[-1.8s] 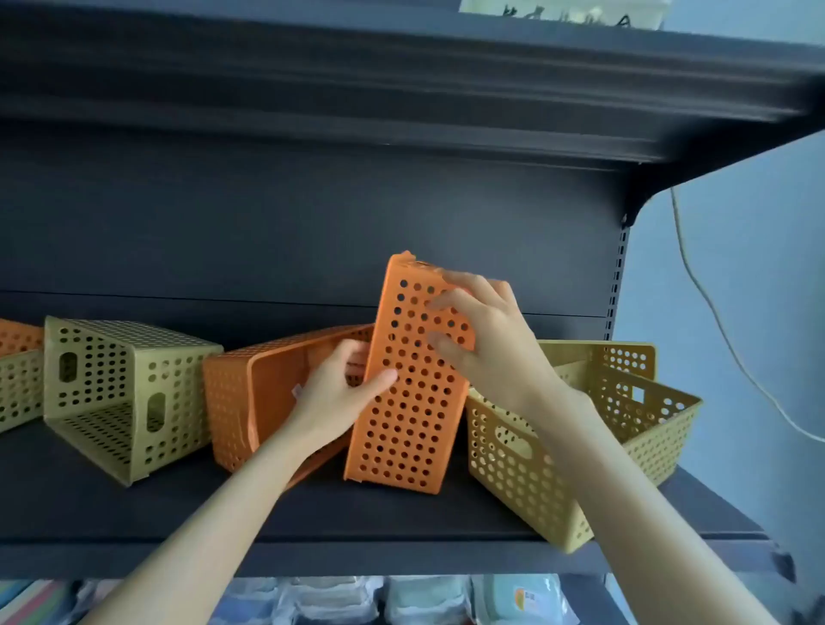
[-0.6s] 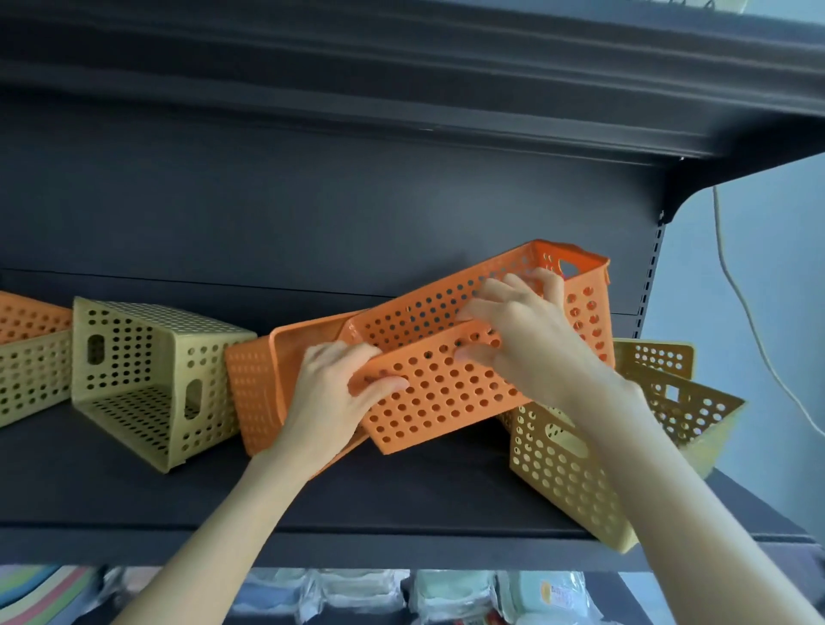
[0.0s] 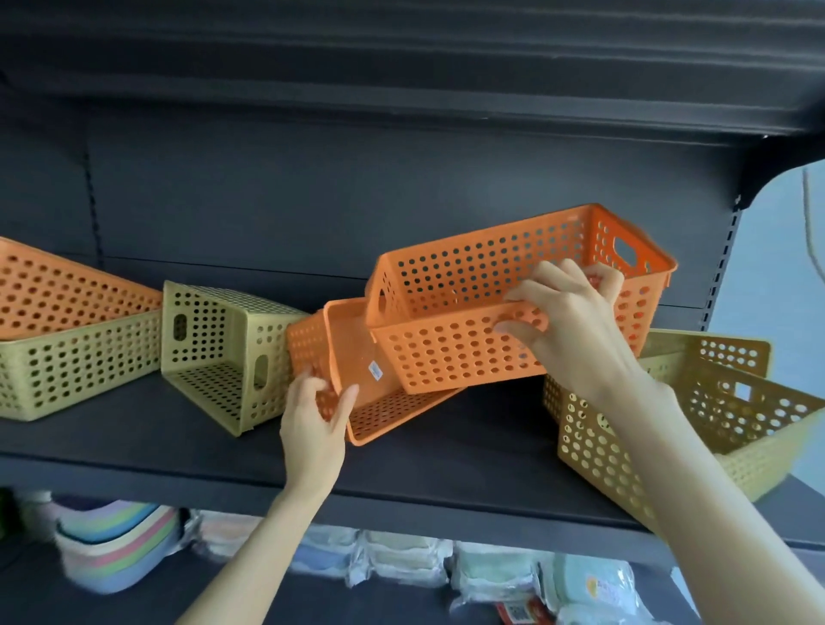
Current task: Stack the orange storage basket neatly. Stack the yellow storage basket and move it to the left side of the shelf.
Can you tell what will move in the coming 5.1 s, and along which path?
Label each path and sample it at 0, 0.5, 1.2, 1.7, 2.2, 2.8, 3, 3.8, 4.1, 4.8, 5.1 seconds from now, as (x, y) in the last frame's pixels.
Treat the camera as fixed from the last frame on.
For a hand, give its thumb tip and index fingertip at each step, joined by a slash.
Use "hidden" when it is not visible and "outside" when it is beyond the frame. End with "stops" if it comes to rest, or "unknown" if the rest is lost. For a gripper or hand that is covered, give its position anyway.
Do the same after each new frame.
orange perforated basket: (509, 303) (450, 313) (431, 349) (421, 338) (418, 334) stops
orange perforated basket: (361, 371) (422, 408) (424, 401) (412, 384) (414, 378) (425, 381) stops
yellow perforated basket: (703, 438) (703, 438) (703, 438) (703, 438) (703, 438) (654, 439) (668, 436) (684, 452) (659, 465) stops
yellow perforated basket: (703, 350) (703, 350) (703, 350) (703, 350) (703, 350) (703, 350) (703, 350) (703, 350) (703, 350) (720, 323) (742, 292)
left hand: (355, 386)/(336, 394) (308, 346)/(328, 354) (365, 365)/(346, 339) (356, 350)/(333, 329) (351, 375)/(343, 370) (697, 435)/(638, 401) (783, 459)/(675, 401) (654, 392)/(636, 375) (607, 350)/(575, 334) (598, 322)/(573, 298) (603, 299)/(583, 265)
right hand: (496, 323)/(506, 299) (448, 325)/(459, 307) (438, 371)/(459, 329) (431, 347)/(441, 332) (456, 340)/(459, 322) (756, 399)/(747, 397) (801, 423)/(783, 401) outside (804, 363)/(798, 346) (758, 332)/(768, 287) (779, 311)/(801, 277)

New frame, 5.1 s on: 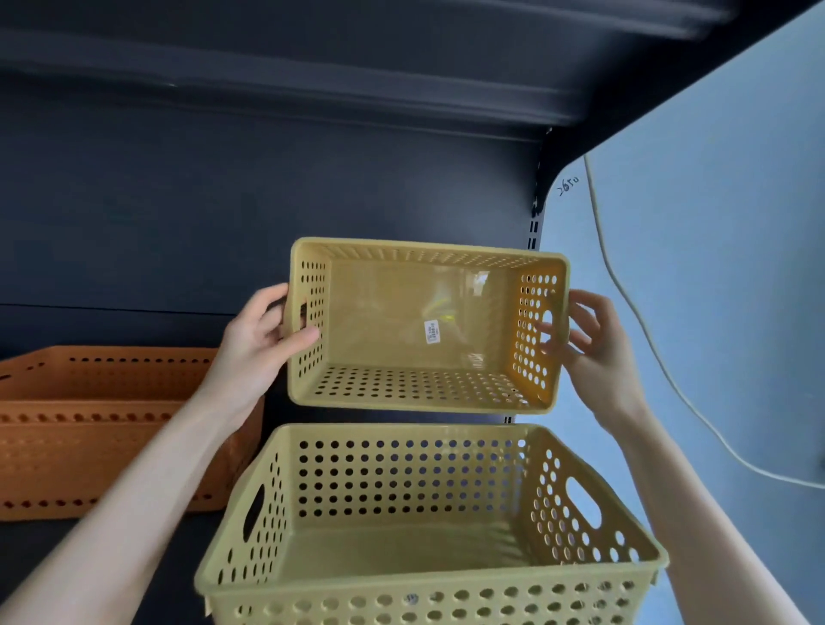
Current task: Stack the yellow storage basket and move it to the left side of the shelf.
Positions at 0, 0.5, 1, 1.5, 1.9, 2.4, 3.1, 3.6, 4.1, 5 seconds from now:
yellow perforated basket: (425, 535) (425, 535) (425, 535) (435, 569) (426, 599) outside outside outside outside outside
yellow perforated basket: (425, 329) (423, 304) (456, 414) (438, 484) (423, 506) outside hidden outside outside outside
left hand: (321, 334)/(307, 287) (281, 421)/(239, 274) (304, 525)/(243, 367) (339, 580)/(236, 453) outside/(196, 511) unknown
right hand: (547, 338)/(559, 296) (627, 341)/(647, 290) (651, 539)/(694, 350) (565, 580)/(640, 443) outside/(639, 501) unknown

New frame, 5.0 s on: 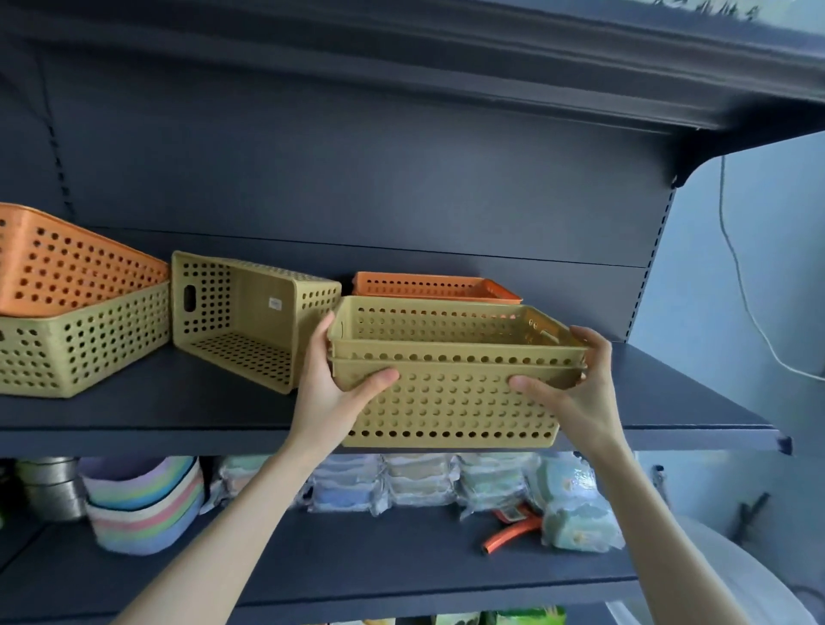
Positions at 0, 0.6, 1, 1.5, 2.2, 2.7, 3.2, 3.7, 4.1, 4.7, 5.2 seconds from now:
yellow perforated basket: (451, 399) (447, 390) (443, 389) (443, 389) (443, 389) (443, 389) (443, 389) (443, 389) (443, 389) (380, 394) (215, 378)
yellow perforated basket: (451, 332) (447, 327) (449, 334) (449, 334) (449, 334) (449, 334) (449, 334) (449, 334) (449, 334) (378, 345) (214, 333)
yellow perforated basket: (251, 320) (251, 320) (251, 320) (225, 319) (237, 310) (200, 295) (241, 218) (465, 247) (463, 286) (379, 305) (199, 295)
left hand: (402, 371)/(339, 307) (404, 362)/(340, 303) (291, 360)/(288, 358) (178, 330)/(168, 315) (177, 322)/(158, 309) (129, 320)/(89, 279) (167, 253)/(109, 204) (394, 272)/(327, 206) (393, 301)/(339, 248) (306, 330)/(250, 287) (121, 316)/(70, 275)
right hand: (511, 381)/(564, 328) (504, 370)/(547, 320) (427, 329)/(433, 320) (248, 335)/(278, 300) (285, 340)/(300, 329) (258, 320)/(300, 289) (322, 241)/(359, 194) (553, 276)/(595, 238) (533, 309)/(587, 254) (440, 335)/(488, 297) (253, 324)/(320, 287)

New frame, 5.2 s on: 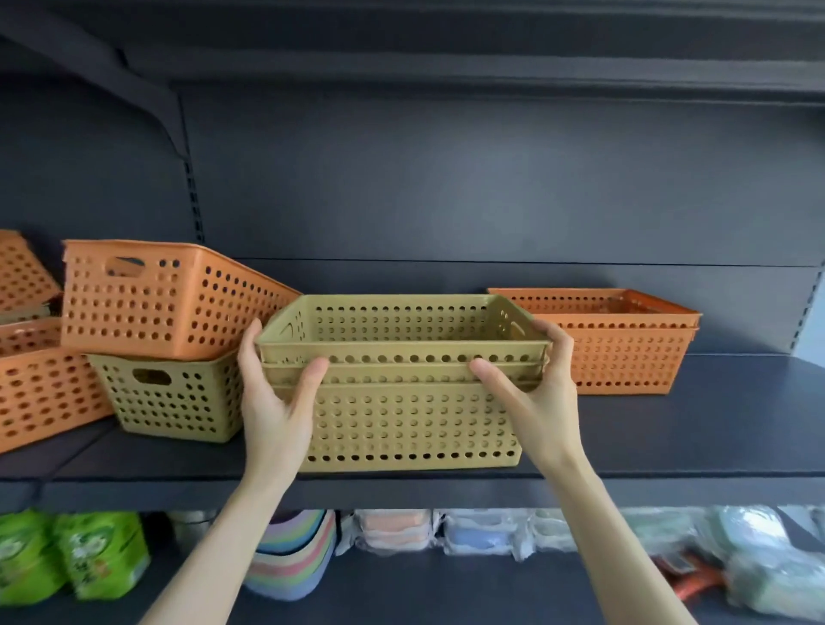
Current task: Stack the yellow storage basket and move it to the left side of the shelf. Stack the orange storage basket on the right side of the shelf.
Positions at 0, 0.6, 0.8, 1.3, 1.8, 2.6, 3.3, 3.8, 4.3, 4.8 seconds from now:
yellow perforated basket: (406, 423) (393, 399) (388, 397) (402, 399) stops
yellow perforated basket: (406, 372) (392, 351) (387, 350) (399, 353) stops
yellow perforated basket: (406, 332) (391, 317) stops
orange perforated basket: (168, 299) (168, 299) (168, 299) (168, 299) (225, 304) (242, 294) (436, 332) (571, 292) (597, 253) (592, 249)
left hand: (323, 359)/(262, 315) (316, 336)/(262, 304) (311, 334)/(252, 306) (178, 324)/(175, 325) (76, 286)/(36, 257) (28, 277)/(35, 228) (121, 347)/(233, 226) (520, 255)/(412, 197) (645, 246)/(485, 207) (608, 274)/(543, 257)
right hand: (473, 364)/(526, 316) (443, 339)/(486, 310) (445, 339)/(488, 312) (380, 315)/(386, 311) (126, 267)/(165, 224) (48, 244)/(107, 226) (488, 338)/(576, 291) outside (785, 265)/(787, 224) (730, 260)/(748, 224)

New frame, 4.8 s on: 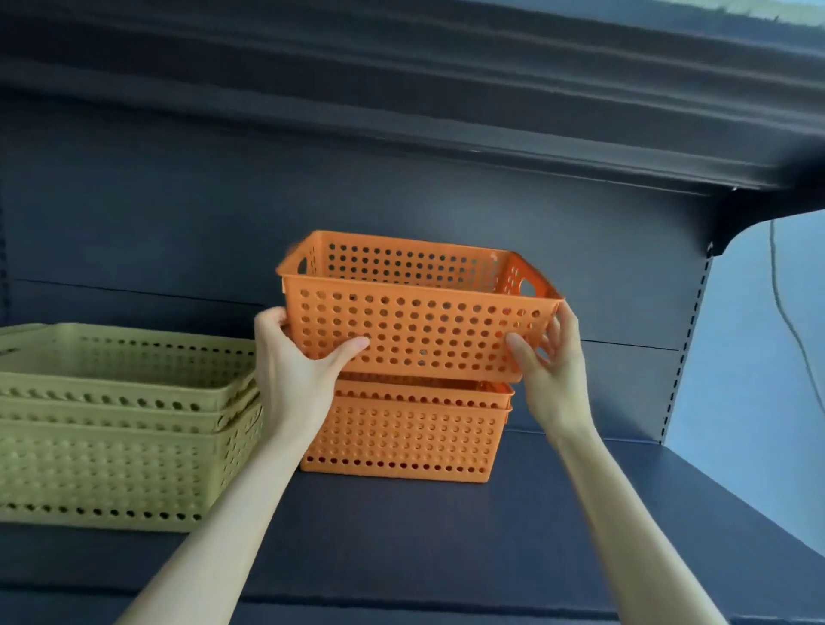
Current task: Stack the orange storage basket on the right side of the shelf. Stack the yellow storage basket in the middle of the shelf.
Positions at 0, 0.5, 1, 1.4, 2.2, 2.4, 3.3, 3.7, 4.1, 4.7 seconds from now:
orange perforated basket: (419, 309) (417, 345) (406, 362) (405, 357) (297, 348) stops
left hand: (369, 340)/(298, 313) (372, 362)/(313, 303) (392, 383)/(371, 367) (366, 366)/(360, 342) outside outside outside outside outside outside
right hand: (511, 336)/(535, 298) (477, 366)/(513, 322) (464, 386)/(469, 376) (457, 374)/(462, 354) outside outside outside outside outside outside

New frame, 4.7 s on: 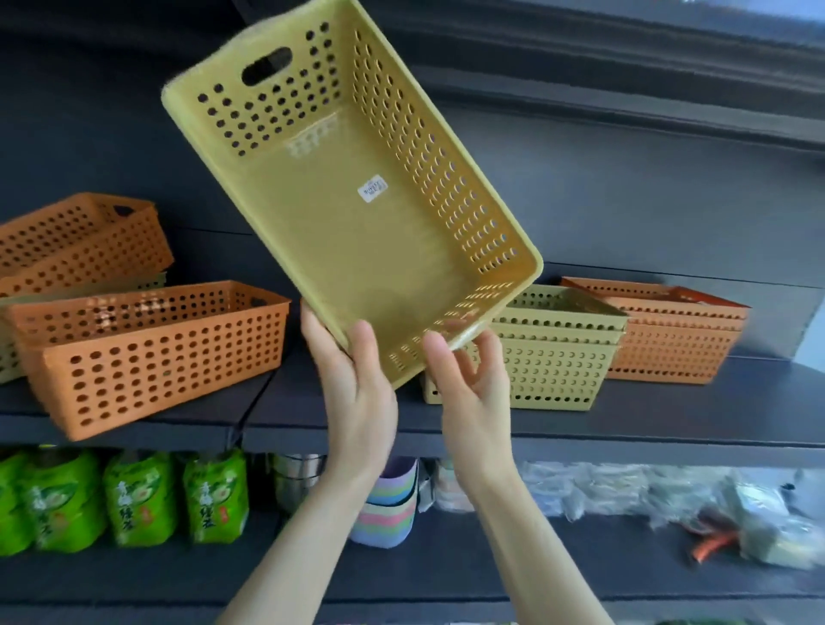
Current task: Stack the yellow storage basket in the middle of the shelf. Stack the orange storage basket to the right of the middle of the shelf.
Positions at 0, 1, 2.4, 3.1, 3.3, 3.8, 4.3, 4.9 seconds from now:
yellow perforated basket: (548, 374) (548, 374) (443, 353) (432, 351) stops
yellow perforated basket: (554, 335) (554, 335) (444, 319) (437, 315) stops
yellow perforated basket: (557, 311) (557, 311) (444, 307) (438, 299) stops
yellow perforated basket: (358, 200) (537, 230) (439, 282) (443, 276) stops
orange perforated basket: (155, 354) (155, 354) (155, 354) (155, 354) (155, 354) (155, 354) (231, 340) (219, 329)
orange perforated basket: (80, 245) (80, 245) (80, 245) (80, 245) (80, 245) (80, 245) (80, 245) (44, 251)
left hand: (362, 319)/(322, 277) (506, 248)/(469, 221) (394, 277)/(372, 260) (378, 309)/(371, 308) (309, 319)/(304, 323) (167, 337)/(150, 323) (172, 312)/(165, 323) (37, 269)/(3, 252)
right hand: (426, 335)/(431, 320) (615, 271)/(668, 224) (508, 289)/(524, 278) (498, 298)/(499, 289) (436, 310)/(434, 305) (262, 324)/(267, 309) (244, 314)/(261, 322) (227, 301)/(249, 310)

